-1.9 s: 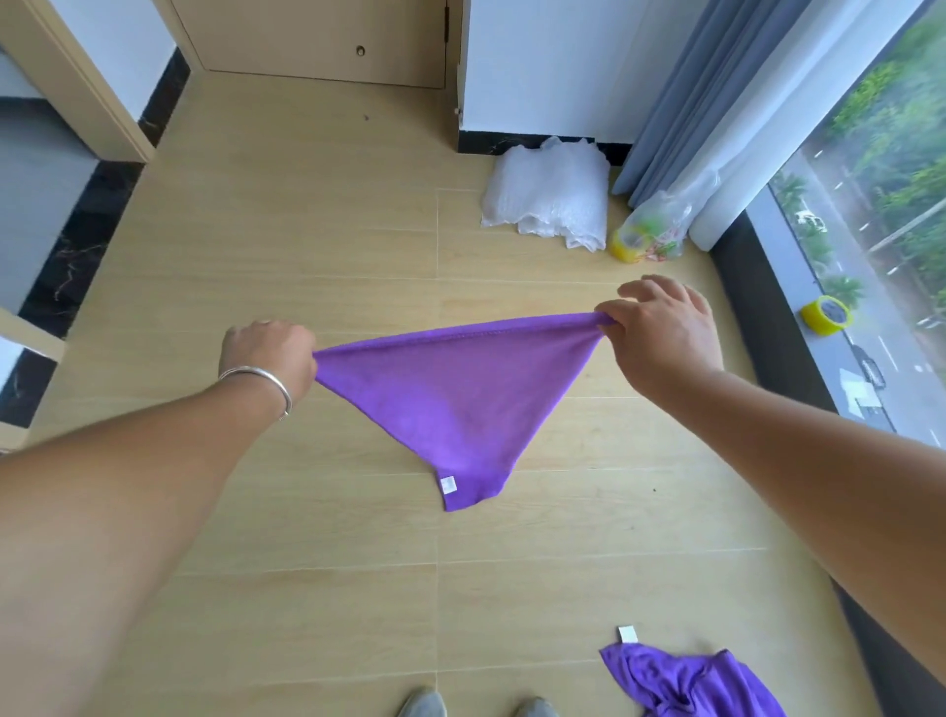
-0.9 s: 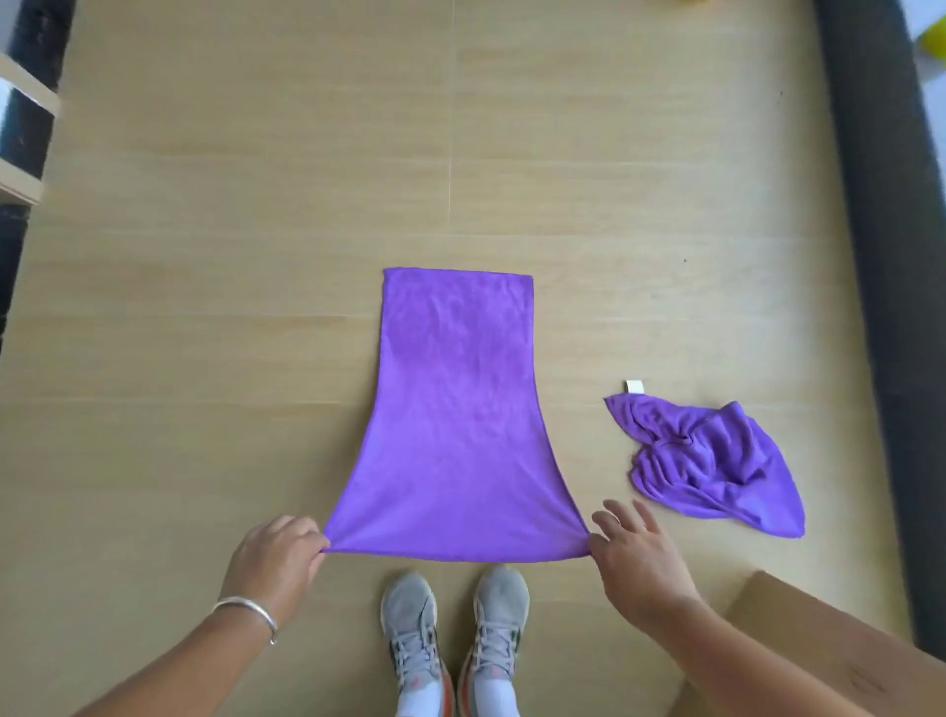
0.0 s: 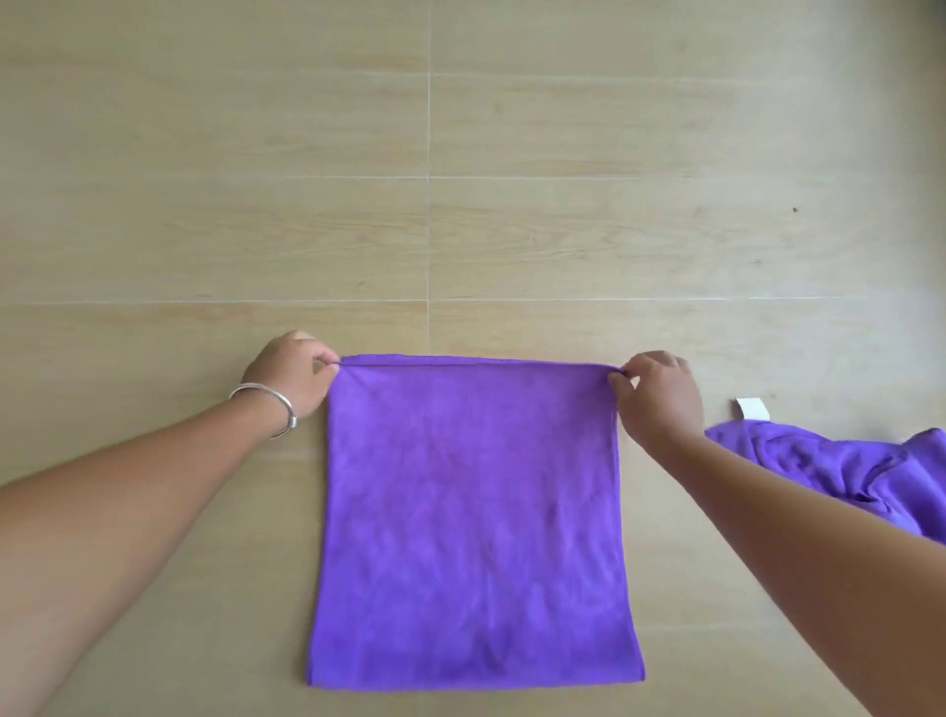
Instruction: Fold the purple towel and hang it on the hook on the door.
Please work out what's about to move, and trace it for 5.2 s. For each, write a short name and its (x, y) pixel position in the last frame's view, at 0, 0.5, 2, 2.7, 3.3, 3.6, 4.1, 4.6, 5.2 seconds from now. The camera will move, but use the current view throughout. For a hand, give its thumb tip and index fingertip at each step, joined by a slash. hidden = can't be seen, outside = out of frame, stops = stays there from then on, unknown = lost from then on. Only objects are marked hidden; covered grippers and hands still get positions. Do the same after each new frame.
purple towel: (476, 525) (471, 505) (448, 392) hidden hidden hidden hidden hidden hidden
left hand: (331, 368)/(334, 370) (418, 577)/(433, 502) (167, 475)/(171, 443) unknown
right hand: (620, 375)/(623, 379) (517, 570)/(512, 498) (717, 430)/(703, 421) unknown

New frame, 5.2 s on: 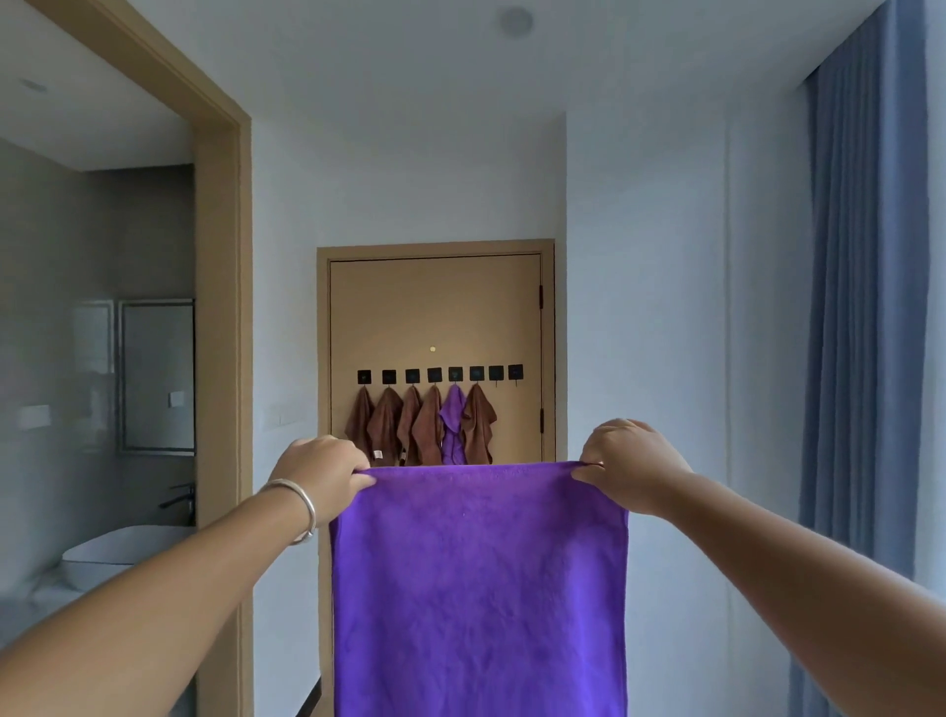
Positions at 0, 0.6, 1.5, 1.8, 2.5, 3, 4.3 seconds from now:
purple towel: (479, 594) (468, 497) (470, 451) (480, 444) (488, 420) (490, 414) (502, 425)
left hand: (376, 466)/(348, 492) (409, 432)/(399, 442) (431, 413)/(424, 420) (445, 401)/(438, 408) (461, 388)/(479, 388) (470, 381)/(483, 378) (488, 425)/(495, 416)
right hand: (573, 459)/(588, 469) (527, 435)/(539, 441) (507, 409)/(517, 416) (514, 400)/(522, 407) (520, 386)/(513, 386) (511, 381)/(506, 381) (505, 409)/(502, 402)

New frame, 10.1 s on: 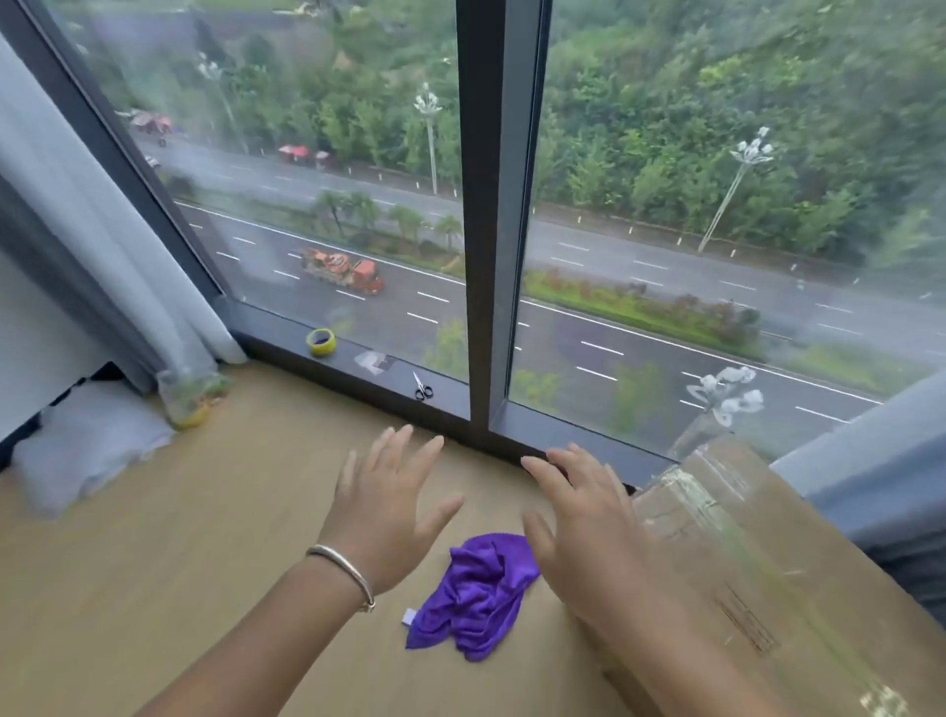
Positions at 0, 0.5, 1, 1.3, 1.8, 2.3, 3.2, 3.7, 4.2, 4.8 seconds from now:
purple towel: (476, 591) (476, 591) (476, 591) (481, 582) (415, 596) (270, 549) outside outside outside outside
left hand: (456, 491)/(439, 431) (447, 589)/(433, 563) (421, 657)/(419, 637) (421, 638)/(421, 636) (380, 570)/(382, 566) (231, 545)/(214, 534) outside outside outside outside
right hand: (527, 511)/(524, 460) (499, 607)/(497, 579) (465, 623)/(463, 605) (442, 643)/(445, 618) (422, 579)/(420, 575) (288, 489)/(293, 494) (284, 657)/(270, 673) outside (396, 676)/(401, 671) (339, 636)/(331, 634)

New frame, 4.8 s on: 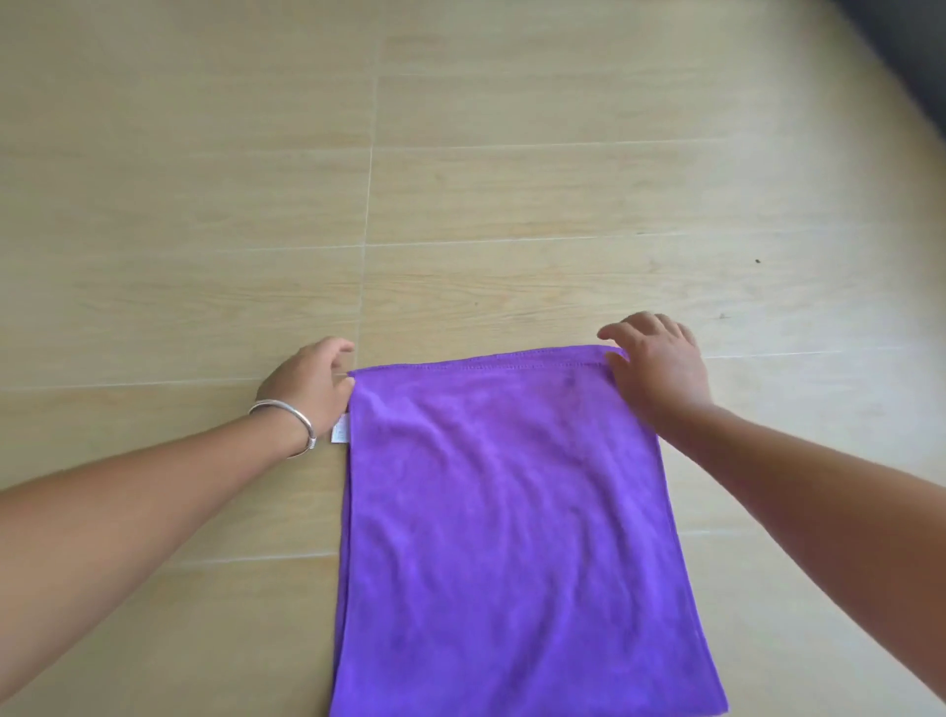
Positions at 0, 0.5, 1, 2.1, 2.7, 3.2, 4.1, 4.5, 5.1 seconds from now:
purple towel: (510, 532) (508, 525) (500, 484) hidden hidden hidden hidden hidden hidden
left hand: (347, 379)/(349, 353) (417, 662)/(443, 572) (374, 702)/(417, 608) unknown
right hand: (614, 356)/(605, 340) (570, 581)/(550, 509) (601, 668)/(570, 568) unknown

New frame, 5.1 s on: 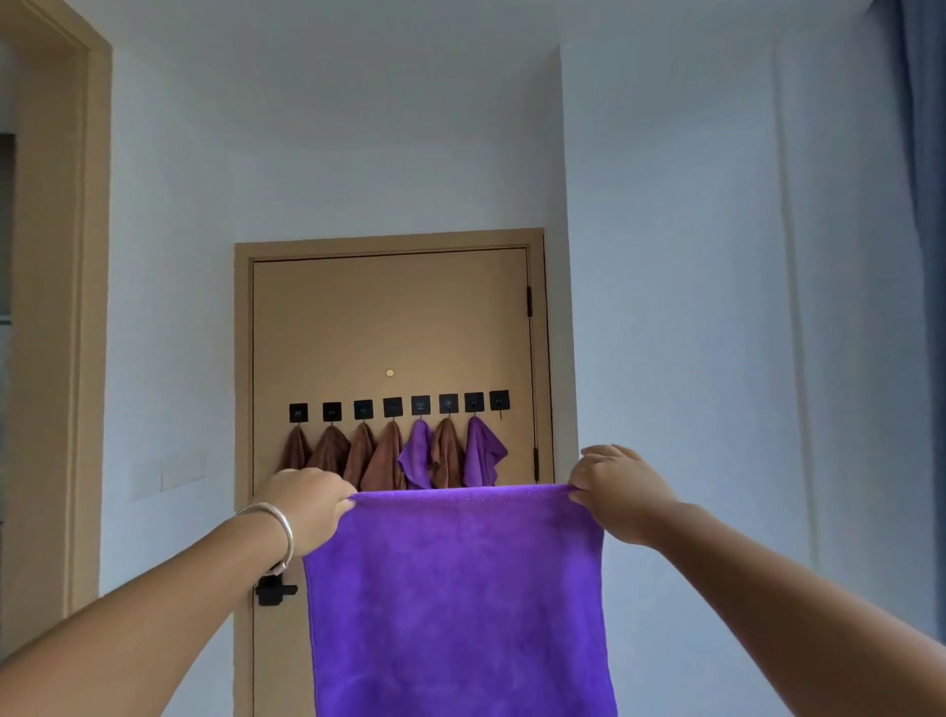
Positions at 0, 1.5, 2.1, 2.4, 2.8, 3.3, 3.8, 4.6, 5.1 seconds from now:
purple towel: (458, 606) (470, 464) (500, 448) (500, 450) (499, 448) (504, 457) (502, 463) (495, 449) (495, 449)
left hand: (354, 487)/(342, 518) (423, 426)/(435, 422) (466, 410)/(487, 401) (470, 410)/(485, 405) (479, 423)/(484, 425) (502, 447)/(494, 445) (497, 458)/(481, 452) (466, 484)/(466, 487) (419, 475)/(419, 458)
right hand: (566, 483)/(570, 489) (531, 420)/(533, 427) (523, 408)/(519, 406) (529, 411)/(528, 407) (523, 423)/(522, 417) (514, 445)/(518, 450) (513, 450)/(511, 446) (463, 451)/(456, 447) (434, 461)/(425, 452)

